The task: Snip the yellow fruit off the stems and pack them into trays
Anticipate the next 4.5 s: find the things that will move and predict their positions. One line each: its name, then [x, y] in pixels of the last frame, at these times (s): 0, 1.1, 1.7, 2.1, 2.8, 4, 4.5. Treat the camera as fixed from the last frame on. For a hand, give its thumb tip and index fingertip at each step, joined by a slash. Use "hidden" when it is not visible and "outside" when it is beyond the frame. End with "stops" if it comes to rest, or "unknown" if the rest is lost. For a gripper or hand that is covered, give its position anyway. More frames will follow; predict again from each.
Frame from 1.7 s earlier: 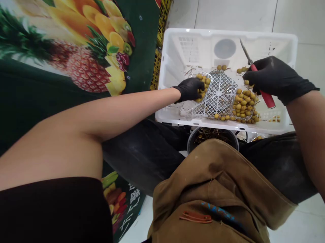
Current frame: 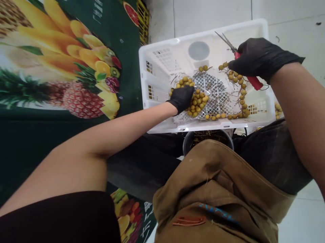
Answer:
red-handled snips: [237, 56] [235, 57] [236, 59] [234, 58] [234, 58] [233, 63] [235, 63]
right hand: [233, 67]/[239, 66] [229, 70]/[237, 67] [230, 72]/[238, 68] [229, 73]/[236, 66] [229, 71]/[236, 67] [228, 75]/[237, 73] [228, 73]/[236, 72]

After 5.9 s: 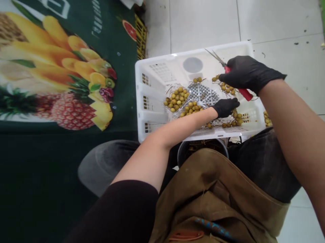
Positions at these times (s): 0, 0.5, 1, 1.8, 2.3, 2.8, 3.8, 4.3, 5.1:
red-handled snips: [227, 70] [226, 72] [226, 73] [226, 77] [225, 79] [227, 80] [245, 73] [239, 66] [232, 67]
single yellow fruit: hidden hidden hidden hidden hidden hidden hidden [224, 77] [194, 84]
left hand: [229, 111]/[236, 105] [233, 109]/[238, 108] [168, 94]/[167, 88] [170, 99]/[171, 95] [171, 100]/[172, 96] [176, 102]/[175, 98] [208, 120]/[211, 118] [223, 84]/[226, 83] [197, 89]/[194, 84]
right hand: [220, 79]/[226, 79] [219, 81]/[226, 81] [218, 80]/[227, 80] [217, 87]/[226, 87] [219, 86]/[227, 85] [220, 87]/[229, 87] [236, 84]/[245, 84] [231, 72]/[233, 74] [227, 75]/[232, 76]

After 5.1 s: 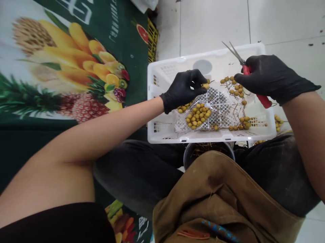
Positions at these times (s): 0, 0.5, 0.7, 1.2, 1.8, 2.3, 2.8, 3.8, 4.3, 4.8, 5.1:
red-handled snips: [246, 70] [245, 73] [244, 72] [234, 75] [240, 72] [240, 74] [237, 76] [220, 99] [229, 86] [236, 82] [235, 83]
small sprig of yellow fruit: [206, 81] [206, 81] [206, 81] [208, 80] [211, 78] [204, 79] [204, 76] [196, 97] hidden hidden hidden
left hand: [208, 91]/[205, 86] [198, 158]/[205, 159] [199, 158]/[204, 156] [212, 82]/[206, 80] [211, 81]/[211, 81] [207, 73]/[208, 75] [212, 74]/[210, 77] [200, 91]/[198, 97] [187, 114]/[189, 114] [175, 108]/[179, 103] [174, 107]/[179, 99]
right hand: [239, 78]/[244, 78] [236, 81]/[246, 81] [237, 80]/[245, 80] [230, 81]/[236, 82] [231, 81]/[237, 81] [232, 82]/[237, 83] [229, 83]/[236, 84] [210, 103]/[216, 103] [225, 92]/[230, 96] [230, 89]/[237, 93] [230, 89]/[239, 95]

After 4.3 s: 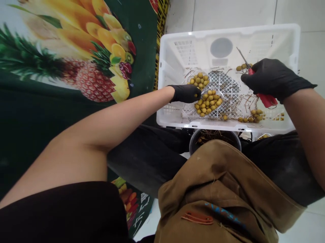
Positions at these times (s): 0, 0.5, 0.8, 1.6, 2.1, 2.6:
red-handled snips: [251, 72] [260, 68] [259, 69] [294, 40] [279, 66] [238, 92]
yellow fruit on a stem: hidden hidden hidden [251, 76] [234, 75] [222, 71]
left hand: [196, 99]/[198, 100] [184, 91]/[189, 87] [183, 90]/[188, 83] [251, 84]/[254, 76] [233, 80]/[236, 75] [225, 77]/[220, 70]
right hand: [245, 79]/[249, 84] [251, 76]/[259, 82] [251, 76]/[260, 83] [277, 54]/[282, 55] [266, 74]/[271, 77] [223, 97]/[231, 99]

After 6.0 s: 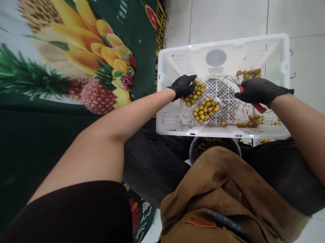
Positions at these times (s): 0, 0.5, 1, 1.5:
red-handled snips: [242, 90] [234, 109] [234, 120] [234, 120]
clear plastic tray of yellow fruit: [206, 110] [206, 110] [206, 112] [214, 108]
left hand: [194, 87]/[197, 78] [204, 100]/[199, 76] [204, 106]/[200, 75] [205, 102]/[202, 69]
right hand: [233, 97]/[243, 96] [227, 110]/[227, 95] [216, 119]/[203, 100] [223, 115]/[214, 93]

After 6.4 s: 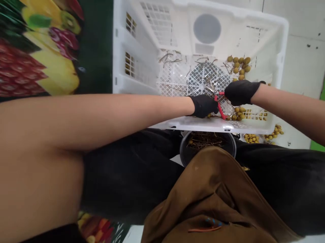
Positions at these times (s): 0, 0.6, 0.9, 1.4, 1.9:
left hand: [209, 114]/[216, 115] [211, 106]/[210, 106] [218, 94]/[218, 98] [223, 88]/[214, 93] [203, 84]/[198, 80]
right hand: [223, 87]/[227, 87] [234, 109]/[234, 111] [228, 97]/[226, 96] [215, 96]/[219, 88] [228, 95]/[226, 99]

